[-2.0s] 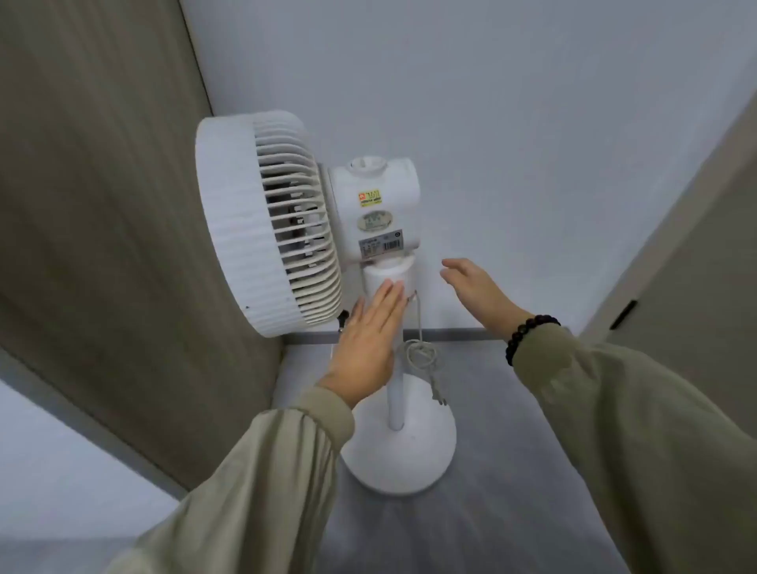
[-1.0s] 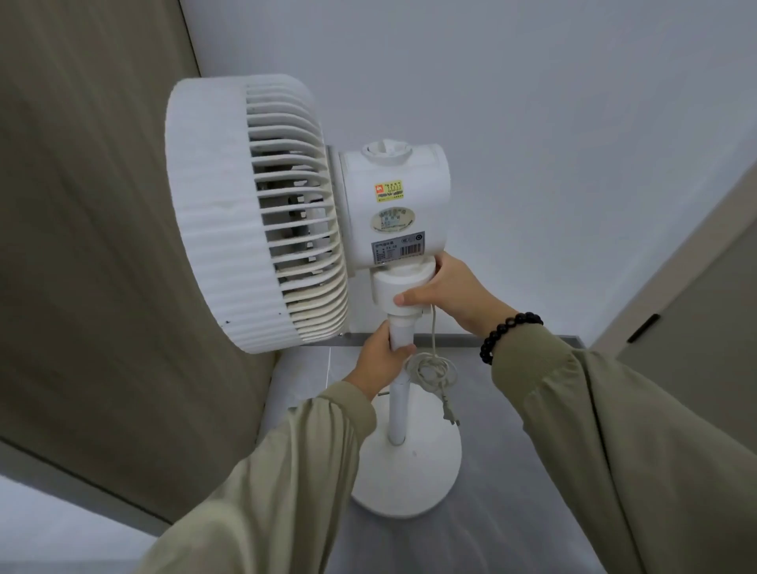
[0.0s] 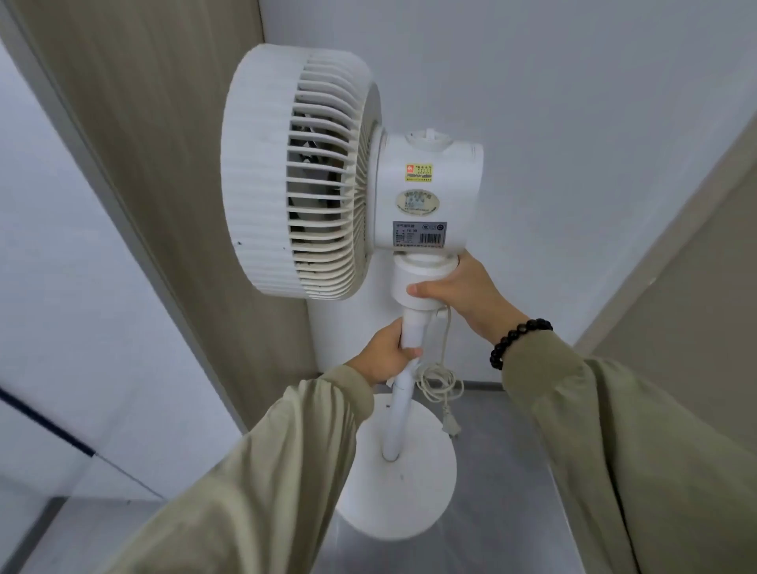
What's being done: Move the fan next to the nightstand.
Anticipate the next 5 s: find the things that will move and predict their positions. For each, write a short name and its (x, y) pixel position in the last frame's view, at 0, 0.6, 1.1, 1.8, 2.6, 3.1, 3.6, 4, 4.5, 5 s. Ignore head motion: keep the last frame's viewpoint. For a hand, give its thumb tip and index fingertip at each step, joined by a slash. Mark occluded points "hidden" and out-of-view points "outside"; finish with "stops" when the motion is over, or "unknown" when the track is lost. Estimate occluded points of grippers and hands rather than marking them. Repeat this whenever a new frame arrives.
white pedestal fan: (396, 234) (287, 281) outside outside hidden hidden hidden outside outside outside
left hand: (419, 348)/(420, 326) (353, 471)/(362, 425) outside/(150, 538) outside outside unknown
right hand: (406, 292)/(422, 254) (276, 438)/(349, 322) outside/(31, 444) unknown

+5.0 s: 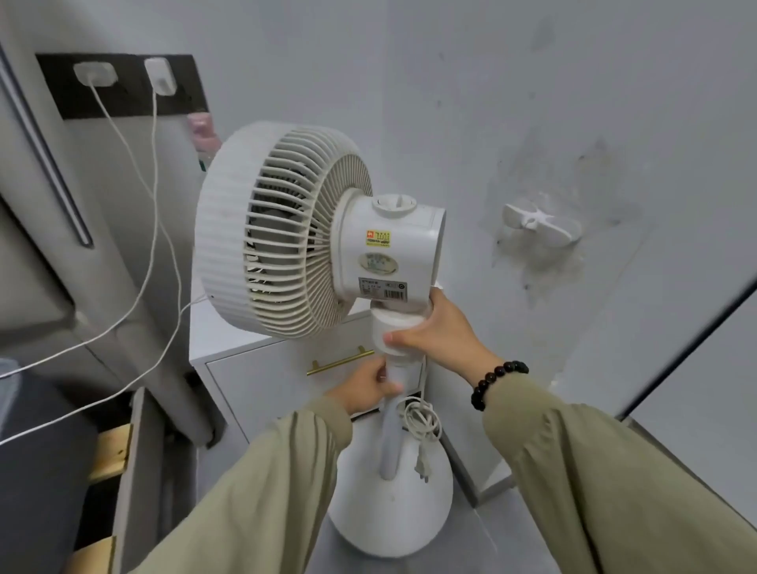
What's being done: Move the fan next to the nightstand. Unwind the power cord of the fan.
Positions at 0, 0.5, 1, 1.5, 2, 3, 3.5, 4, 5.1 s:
white pedestal fan: (363, 286) (339, 284) (308, 288) (313, 278) (331, 294) (324, 297) (333, 300) (347, 300) (347, 300)
fan power cord with plug: (420, 420) (420, 420) (420, 420) (420, 420) (420, 420) (420, 420) (420, 420) (420, 420) (440, 414)
left hand: (398, 388)/(403, 372) (373, 377)/(378, 353) (302, 285)/(324, 274) (249, 195)/(213, 130) (192, 178)/(226, 185) (195, 218)/(149, 181) (261, 265)/(275, 227) (382, 371)/(398, 348) (423, 408)/(450, 392)
right hand: (382, 338)/(408, 291) (394, 326)/(423, 303) (413, 266)/(429, 254) (356, 241)/(361, 234) (403, 234)/(398, 248) (336, 241)/(398, 205) (387, 249)/(436, 239) (463, 310)/(498, 295) (496, 425)/(504, 409)

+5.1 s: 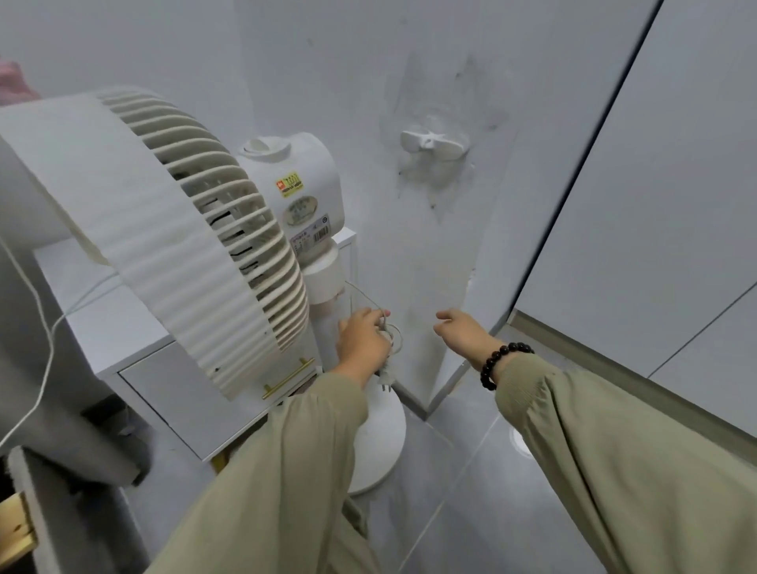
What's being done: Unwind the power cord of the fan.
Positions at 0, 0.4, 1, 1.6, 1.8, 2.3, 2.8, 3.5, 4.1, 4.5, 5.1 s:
fan power cord with plug: (387, 341) (422, 322) (425, 302) (430, 316) (433, 317) (430, 319) (428, 313) (433, 316) (432, 317) (444, 320) (433, 328)
left hand: (374, 337)/(392, 317) (402, 317)/(409, 295) (416, 286)/(420, 289) (413, 302)/(426, 309) (405, 296)/(423, 308) (418, 301)/(424, 309) (422, 292)/(421, 299) (426, 298)/(411, 311) (426, 300)/(417, 303) (429, 302)/(424, 308) (428, 305)/(422, 316)
right hand: (438, 327)/(439, 316) (429, 329)/(424, 315) (443, 294)/(443, 290) (455, 298)/(450, 285) (464, 306)/(460, 286) (439, 297)/(450, 286) (435, 302)/(452, 292) (446, 298)/(458, 291) (432, 310)/(440, 303) (457, 289)/(467, 282) (437, 311)/(453, 305)

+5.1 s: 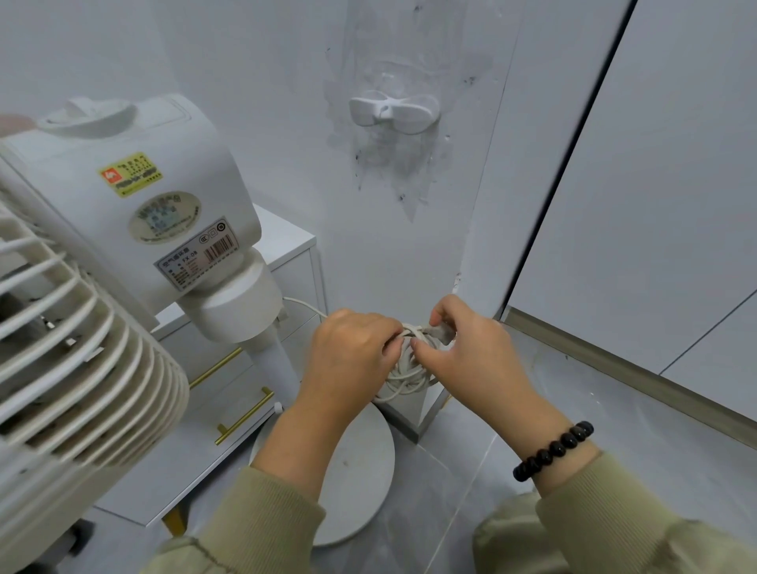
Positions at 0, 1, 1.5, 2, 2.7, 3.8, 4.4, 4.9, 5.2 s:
fan power cord with plug: (408, 361) (411, 345) (409, 352) (415, 347) (407, 356) (402, 369) (398, 372) (403, 380) (405, 381)
left hand: (399, 330)/(393, 343) (394, 323)/(398, 328) (406, 334)/(389, 340) (400, 327)/(396, 333) (395, 336)/(383, 349) (393, 338)/(378, 350) (386, 348)/(375, 356) (396, 352)/(385, 356) (399, 364)/(384, 371)
right hand: (412, 337)/(433, 327) (419, 311)/(418, 307) (417, 321)/(432, 309) (429, 314)/(428, 320) (406, 347)/(413, 318) (415, 352)/(420, 346) (415, 357)/(413, 357) (413, 334)/(411, 346) (420, 348)/(415, 356)

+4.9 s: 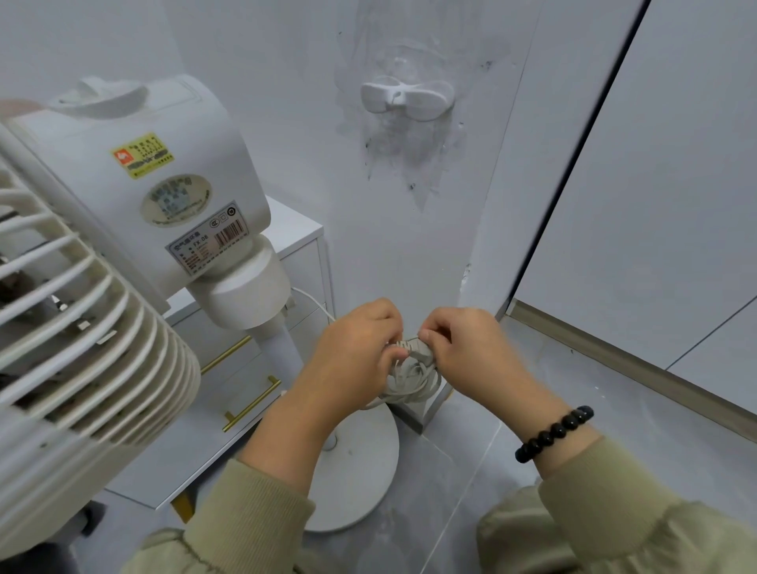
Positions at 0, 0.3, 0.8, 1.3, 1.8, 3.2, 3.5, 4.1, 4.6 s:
fan power cord with plug: (412, 370) (414, 371) (412, 350) (405, 333) (420, 315) (419, 343) (423, 339) (411, 351) (413, 358)
left hand: (405, 342)/(394, 346) (408, 354)/(393, 361) (408, 338)/(395, 348) (384, 305)/(388, 317) (377, 324)/(379, 310) (397, 327)/(405, 334) (399, 329)/(414, 337) (385, 335)/(398, 342) (387, 332)/(401, 344)
right hand: (422, 325)/(420, 337) (428, 339)/(423, 347) (428, 325)/(417, 331) (447, 313)/(436, 325) (458, 291)/(442, 299) (427, 309)/(432, 316) (446, 303)/(437, 312) (466, 286)/(457, 298) (460, 326)/(422, 294)

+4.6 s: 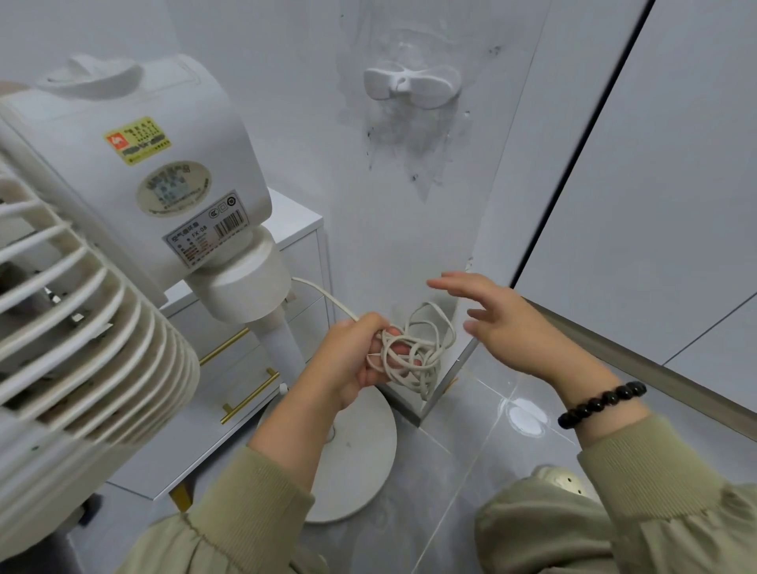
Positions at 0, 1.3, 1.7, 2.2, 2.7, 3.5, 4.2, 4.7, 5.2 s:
fan power cord with plug: (414, 352) (417, 359) (418, 355) (417, 360) (418, 359) (419, 337) (408, 345) (432, 345) (401, 333)
left hand: (388, 325)/(402, 338) (416, 347)/(429, 333) (410, 335)/(415, 328) (410, 322)/(414, 336) (409, 321)/(415, 334) (391, 327)/(397, 336) (385, 309)/(406, 332) (423, 329)/(422, 323) (344, 287)/(358, 284)
right hand: (463, 320)/(424, 287) (454, 314)/(448, 305) (440, 317)/(442, 324) (434, 333)/(445, 347) (442, 313)/(443, 329) (486, 289)/(481, 274) (432, 342)/(431, 332) (435, 333)/(438, 333) (436, 322)/(435, 342)

